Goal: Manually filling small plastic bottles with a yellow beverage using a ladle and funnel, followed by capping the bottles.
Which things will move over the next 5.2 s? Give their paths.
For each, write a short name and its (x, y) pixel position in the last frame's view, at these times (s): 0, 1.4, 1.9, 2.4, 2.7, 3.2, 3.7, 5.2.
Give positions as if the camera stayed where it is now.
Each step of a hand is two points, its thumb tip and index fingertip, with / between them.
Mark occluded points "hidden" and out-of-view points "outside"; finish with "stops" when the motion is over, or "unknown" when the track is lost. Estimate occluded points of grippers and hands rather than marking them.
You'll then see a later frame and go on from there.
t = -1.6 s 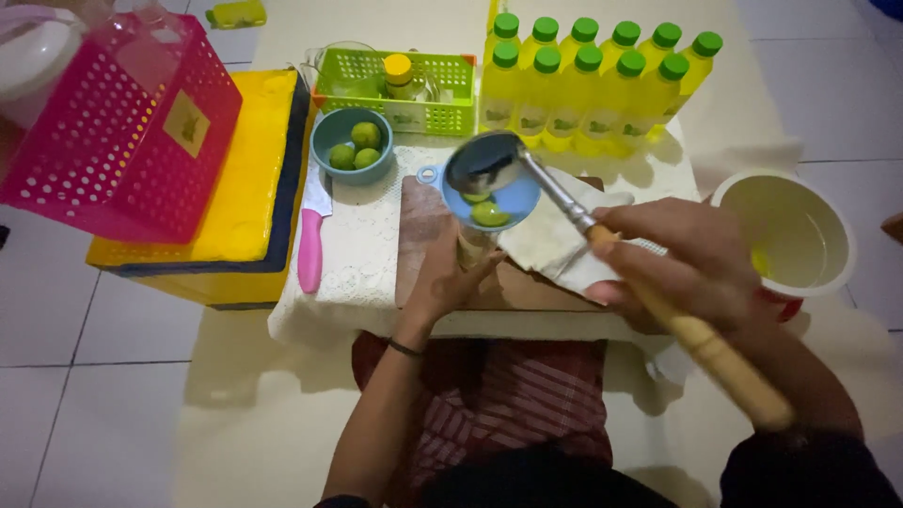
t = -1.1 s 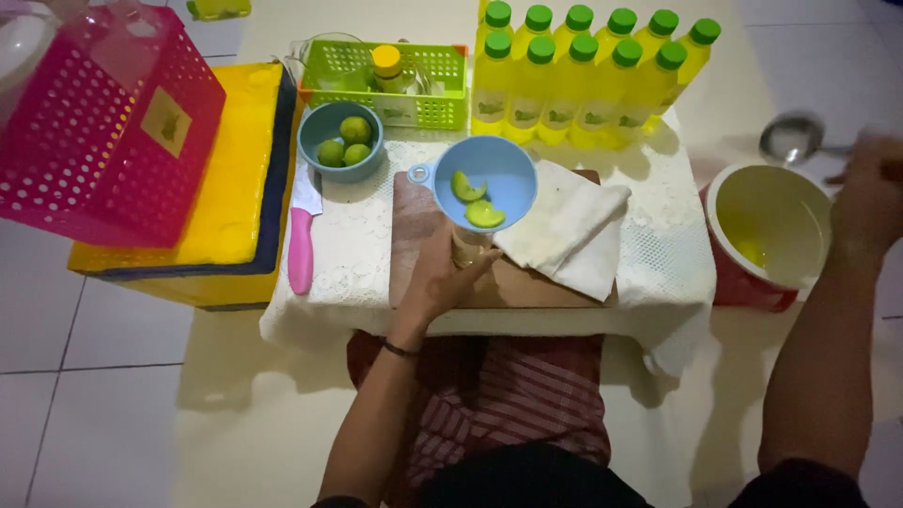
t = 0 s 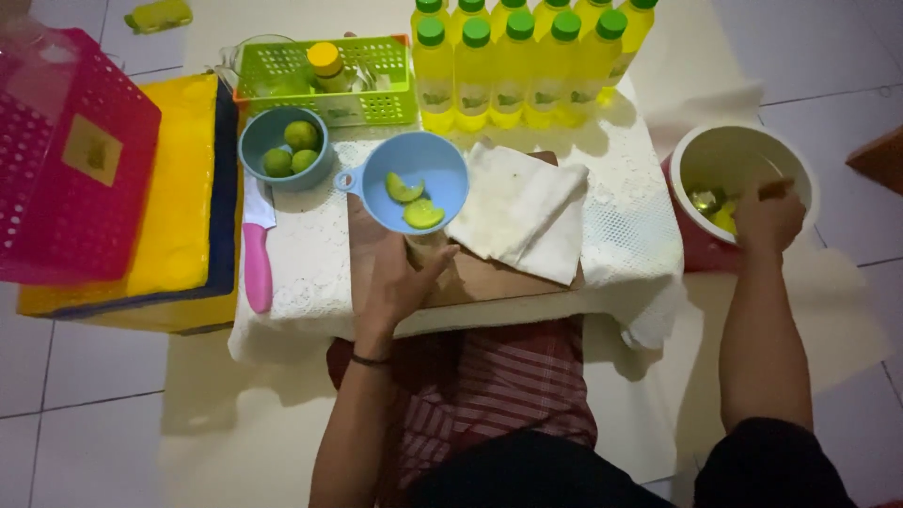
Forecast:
metal ladle with wooden handle: (739, 196) (648, 42) (484, 208) (762, 40) (748, 175) (729, 202) (729, 198) (743, 73)
left hand: (455, 253)/(428, 233) (451, 256)/(429, 224) (452, 256)/(427, 216) (452, 256)/(426, 215) (455, 256)/(428, 213) (456, 255)/(433, 227) stops
right hand: (754, 184)/(771, 196) outside (511, 274)/(521, 247) (815, 61)/(790, 64) (773, 154)/(770, 165) (737, 188)/(747, 190) (740, 188)/(754, 185) (815, 5)/(809, 23)

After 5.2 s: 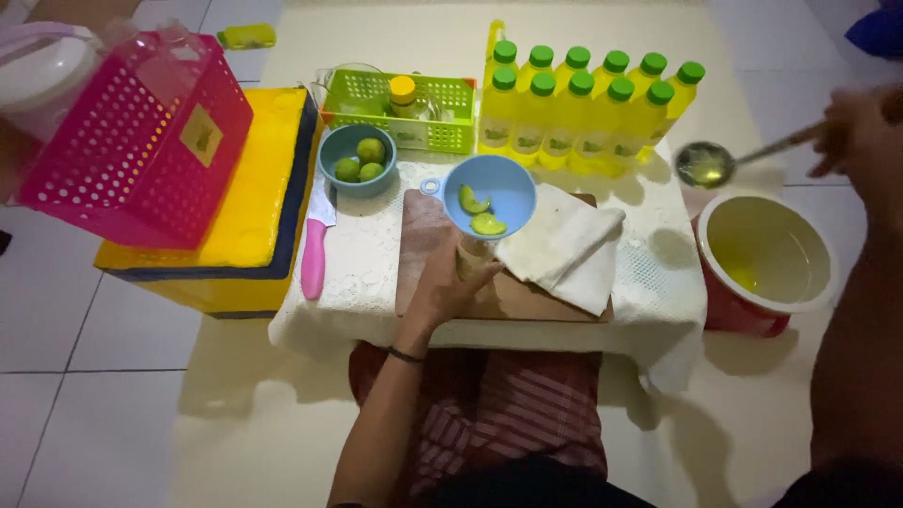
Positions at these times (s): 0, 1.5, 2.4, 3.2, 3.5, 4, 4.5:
metal ladle with wooden handle: (780, 145) (816, 179) (760, 260) (774, 252) (773, 251) (786, 246) (791, 170)
right hand: (849, 95)/(843, 110) (859, 163)/(834, 184) (779, 253)/(790, 252) (796, 248)/(794, 253) (793, 244)/(796, 248) (827, 236)/(814, 243) (899, 99)/(872, 118)

